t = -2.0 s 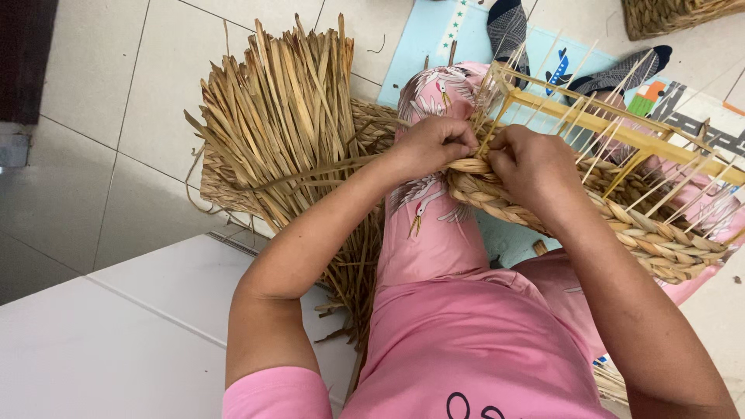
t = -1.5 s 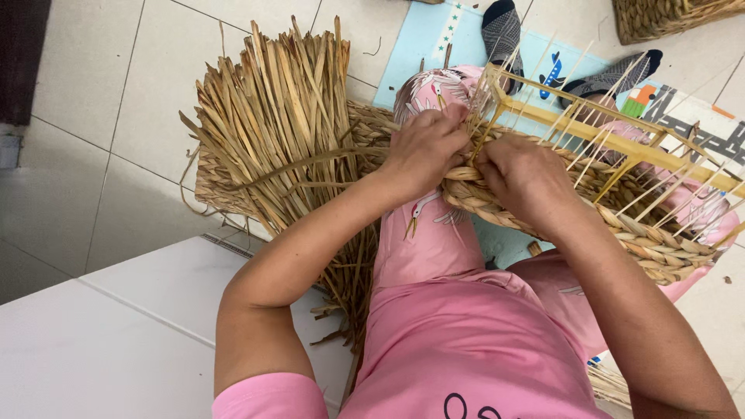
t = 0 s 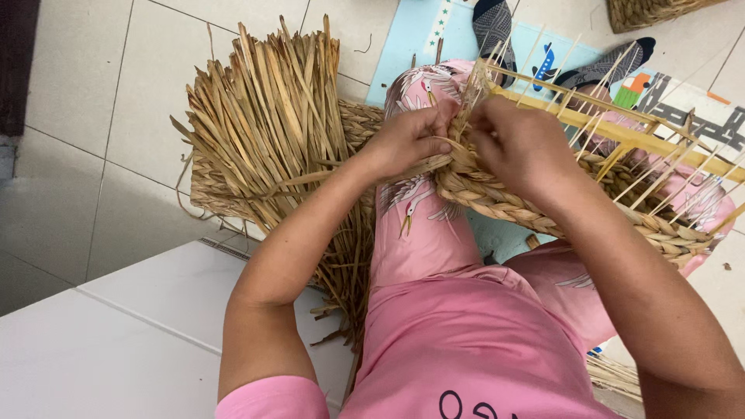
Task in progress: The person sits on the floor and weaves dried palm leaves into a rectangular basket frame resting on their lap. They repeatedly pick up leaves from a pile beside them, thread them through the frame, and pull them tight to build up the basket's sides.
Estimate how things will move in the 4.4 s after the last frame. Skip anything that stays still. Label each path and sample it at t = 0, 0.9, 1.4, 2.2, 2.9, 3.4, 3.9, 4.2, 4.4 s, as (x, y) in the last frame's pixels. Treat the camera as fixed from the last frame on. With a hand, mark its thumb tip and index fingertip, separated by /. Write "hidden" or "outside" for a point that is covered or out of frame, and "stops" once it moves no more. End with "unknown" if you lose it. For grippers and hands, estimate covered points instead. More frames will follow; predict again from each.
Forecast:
rectangular woven basket with yellow frame: (588, 172) (584, 166) (540, 180) (548, 168) (548, 170) (540, 174) (563, 176) (554, 172) (551, 169)
dried leaf weaving strands: (343, 172) (472, 138) (516, 193) (517, 193) (564, 279) (473, 176) (535, 156) (519, 212) (562, 177)
left hand: (452, 147)/(439, 139) (432, 172)/(433, 170) (455, 202)/(436, 160) (619, 242)/(617, 227) (569, 218)/(575, 213) (542, 201)/(546, 191) (582, 254)/(602, 241) (594, 223)/(576, 216) (577, 235)/(567, 232)
right hand: (471, 141)/(473, 123) (517, 117)/(526, 114) (613, 233)/(619, 223) (614, 249)/(618, 238) (607, 217)/(607, 210) (608, 220)/(612, 216) (587, 222)/(597, 214) (592, 245)/(600, 233) (591, 221)/(600, 211)

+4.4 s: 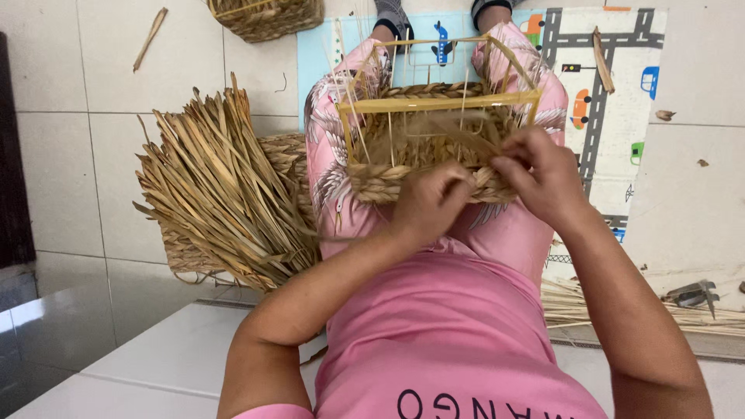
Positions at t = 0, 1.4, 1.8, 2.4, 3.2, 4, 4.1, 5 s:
dried leaf weaving strands: (448, 134) (409, 104) (391, 124) (386, 166) (380, 140) (392, 148) (387, 141) (379, 150)
left hand: (474, 183)/(470, 183) (450, 162)/(452, 155) (463, 178)/(463, 176) (437, 196)/(432, 188) (354, 156)/(352, 144) (446, 177)/(452, 171) (447, 158)/(448, 156) (425, 162)/(426, 145)
right hand: (494, 164)/(499, 152) (472, 161)/(479, 155) (469, 163)/(472, 154) (466, 156)/(462, 151) (439, 162)/(448, 158) (460, 171)/(464, 145) (464, 169)/(472, 147) (454, 160)/(455, 141)

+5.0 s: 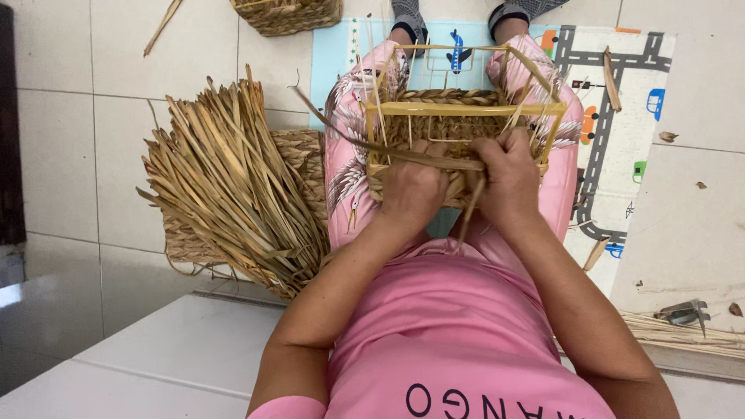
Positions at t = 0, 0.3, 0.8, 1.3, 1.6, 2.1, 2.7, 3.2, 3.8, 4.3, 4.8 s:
dried leaf weaving strands: (396, 152) (406, 143) (405, 167) (462, 149) (449, 166) (443, 194) (366, 173) (385, 177) (390, 124) (376, 145) (365, 160)
left hand: (441, 166)/(443, 150) (447, 166)/(437, 163) (431, 180)/(432, 165) (407, 171)/(401, 166) (422, 200)/(420, 194) (405, 192)/(395, 184) (278, 171)/(295, 173) (431, 172)/(431, 161) (436, 173)/(434, 169) (448, 174)/(442, 170) (458, 169)/(456, 166)
right hand: (470, 167)/(473, 147) (475, 164)/(475, 148) (473, 168)/(475, 160) (626, 153)/(586, 166) (441, 199)/(437, 170) (382, 246)/(376, 230) (481, 178)/(480, 148) (480, 166)/(472, 157) (454, 167)/(467, 157) (450, 171)/(450, 163) (452, 179)/(449, 168)

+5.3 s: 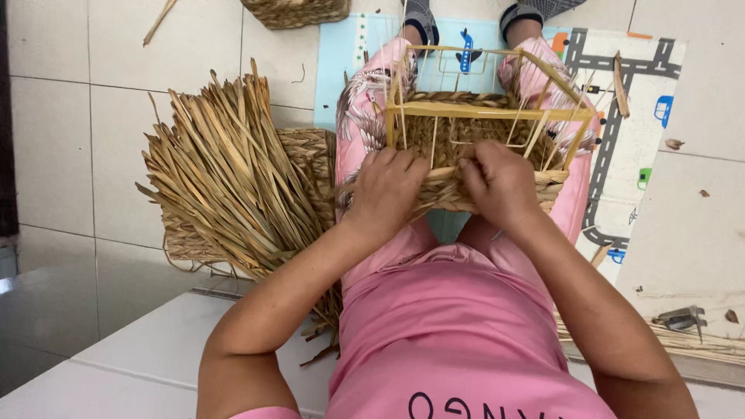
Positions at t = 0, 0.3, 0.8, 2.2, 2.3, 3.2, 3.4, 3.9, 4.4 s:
rectangular woven basket with yellow frame: (482, 137) (483, 137) (483, 137) (489, 136) (488, 137) (495, 137) stops
dried leaf weaving strands: (431, 175) (399, 171) (398, 172) (393, 171) (369, 142) (403, 169) (402, 162) (397, 138) (395, 172)
left hand: (415, 180)/(422, 169) (420, 204)/(415, 198) (428, 219)/(414, 190) (442, 183)/(436, 189) (441, 193)/(438, 194) (403, 170)/(397, 166) (414, 182)/(408, 176) (416, 172)/(429, 177) (382, 171)/(387, 166)
right hand: (463, 162)/(469, 159) (465, 159)/(472, 157) (464, 158)/(471, 154) (451, 172)/(451, 161) (435, 174)/(438, 164) (431, 167)/(445, 158) (423, 170)/(428, 168) (430, 163)/(437, 156) (423, 157)/(424, 158)

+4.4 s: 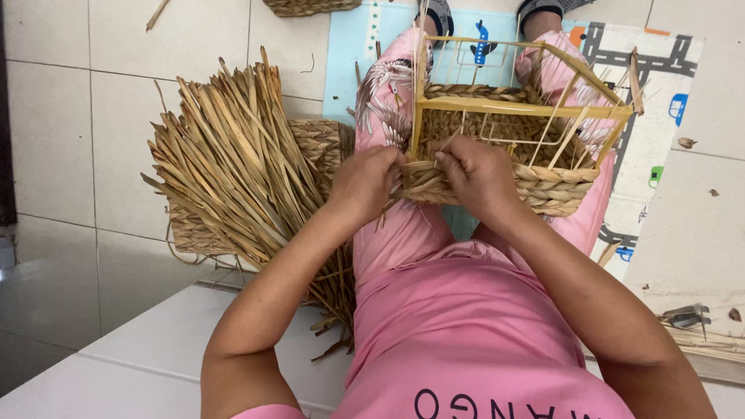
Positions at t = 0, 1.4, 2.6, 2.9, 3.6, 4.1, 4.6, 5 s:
dried leaf weaving strands: (407, 169) (390, 138) (425, 122) (428, 122) (398, 152) (352, 158) (375, 143) (375, 143)
left hand: (394, 167)/(399, 162) (401, 189)/(401, 169) (420, 135)/(431, 122) (420, 142)/(430, 130) (397, 135)/(396, 132) (269, 149)/(279, 143) (250, 192)/(242, 200) (236, 189)/(238, 193)
right hand: (437, 154)/(438, 154) (426, 159)/(432, 157) (431, 150)/(432, 149) (430, 157)/(438, 158) (428, 172)/(419, 143) (430, 175)/(422, 146) (445, 161)/(440, 140) (448, 157)/(445, 141)

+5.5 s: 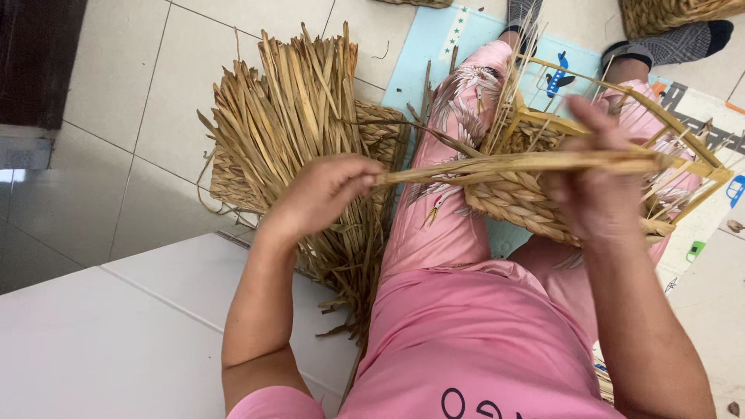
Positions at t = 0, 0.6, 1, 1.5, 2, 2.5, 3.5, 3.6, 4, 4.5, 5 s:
rectangular woven basket with yellow frame: (588, 169) (588, 169) (592, 174) (594, 174) (590, 175) (592, 173) (602, 174) (606, 174) (602, 185) (599, 213) (557, 174)
long dried palm leaf: (454, 171) (369, 147) (356, 147) (344, 146) (340, 141) (356, 116) (355, 168) (355, 166) (443, 205) (528, 274) (508, 280)
left hand: (371, 181)/(379, 176) (387, 152)/(387, 108) (489, 182)/(486, 166) (481, 166)/(486, 158) (484, 166)/(486, 160) (475, 173)/(479, 159) (457, 141)/(452, 135) (467, 165)/(461, 159) (452, 125)/(452, 118) (466, 91)/(465, 98) (440, 138)/(434, 123)
right hand: (566, 149)/(567, 111) (561, 159)/(561, 158) (502, 173)/(503, 169) (508, 179)/(503, 174) (501, 174)/(514, 158) (500, 185)/(501, 175) (479, 162)/(491, 162) (488, 161)/(501, 161) (581, 211)/(591, 211) (679, 292)/(695, 287) (650, 237)/(657, 236)

